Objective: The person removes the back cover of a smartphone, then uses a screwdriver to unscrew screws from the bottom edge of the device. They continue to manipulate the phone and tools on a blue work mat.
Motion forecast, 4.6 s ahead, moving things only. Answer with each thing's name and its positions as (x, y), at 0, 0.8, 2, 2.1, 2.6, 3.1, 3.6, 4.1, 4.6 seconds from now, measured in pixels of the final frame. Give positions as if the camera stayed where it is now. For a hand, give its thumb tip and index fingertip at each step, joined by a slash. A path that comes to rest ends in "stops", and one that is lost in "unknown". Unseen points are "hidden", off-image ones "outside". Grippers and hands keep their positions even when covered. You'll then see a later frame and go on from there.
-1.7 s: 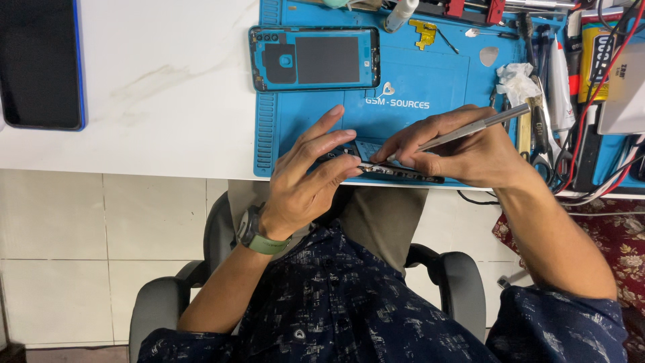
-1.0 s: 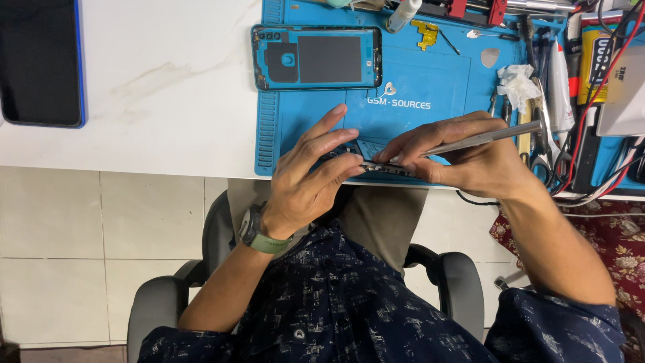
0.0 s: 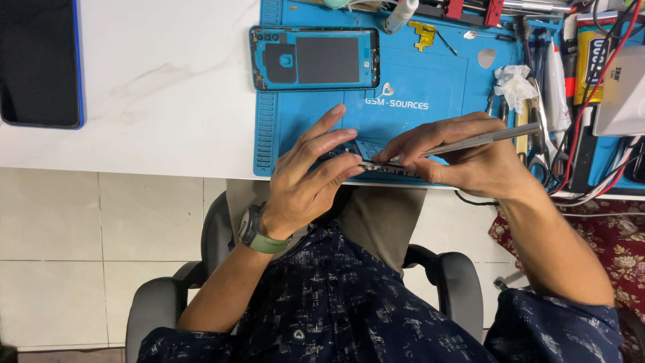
silver craft knife: (465, 143) (466, 145) (455, 186) (456, 186) (453, 190) stops
right hand: (398, 169)/(394, 160) (399, 169)/(395, 161) (397, 179)/(398, 173) (397, 178)/(398, 172) (396, 181)/(396, 174) stops

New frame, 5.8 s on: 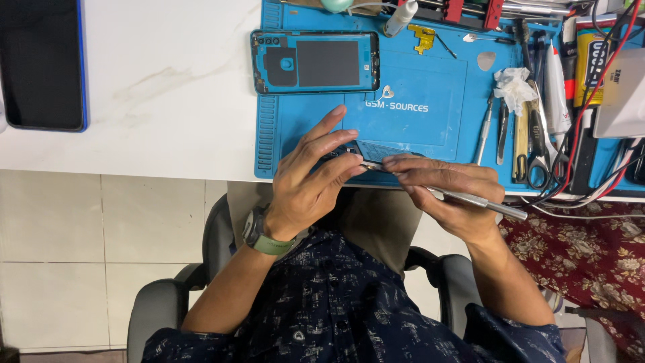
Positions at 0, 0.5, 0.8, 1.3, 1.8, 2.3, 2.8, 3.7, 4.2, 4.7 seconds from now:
opened smartphone body: (379, 158) (379, 159) (378, 159) (378, 159) (378, 159) (392, 160) (397, 159) (391, 159) stops
silver craft knife: (453, 194) (450, 194) (451, 195) (450, 195) (449, 193) (540, 145) (505, 108) stops
crumpled white tissue: (514, 89) (514, 89) (514, 89) (514, 89) (514, 89) (514, 89) (536, 62) (467, 75) stops
right hand: (395, 184)/(393, 179) (396, 185)/(394, 180) (392, 187)/(393, 182) (392, 185)/(392, 182) (394, 184)/(391, 181) (497, 134)/(504, 125) (552, 72)/(554, 71) unknown

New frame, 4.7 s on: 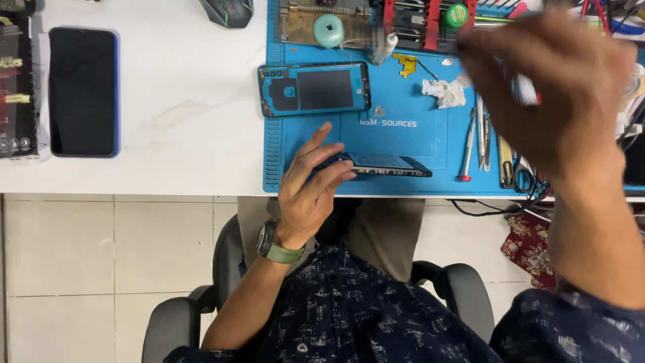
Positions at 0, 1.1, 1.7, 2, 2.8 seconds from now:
thin black brush: hidden (408, 170) (408, 168) (416, 166) (440, 167)

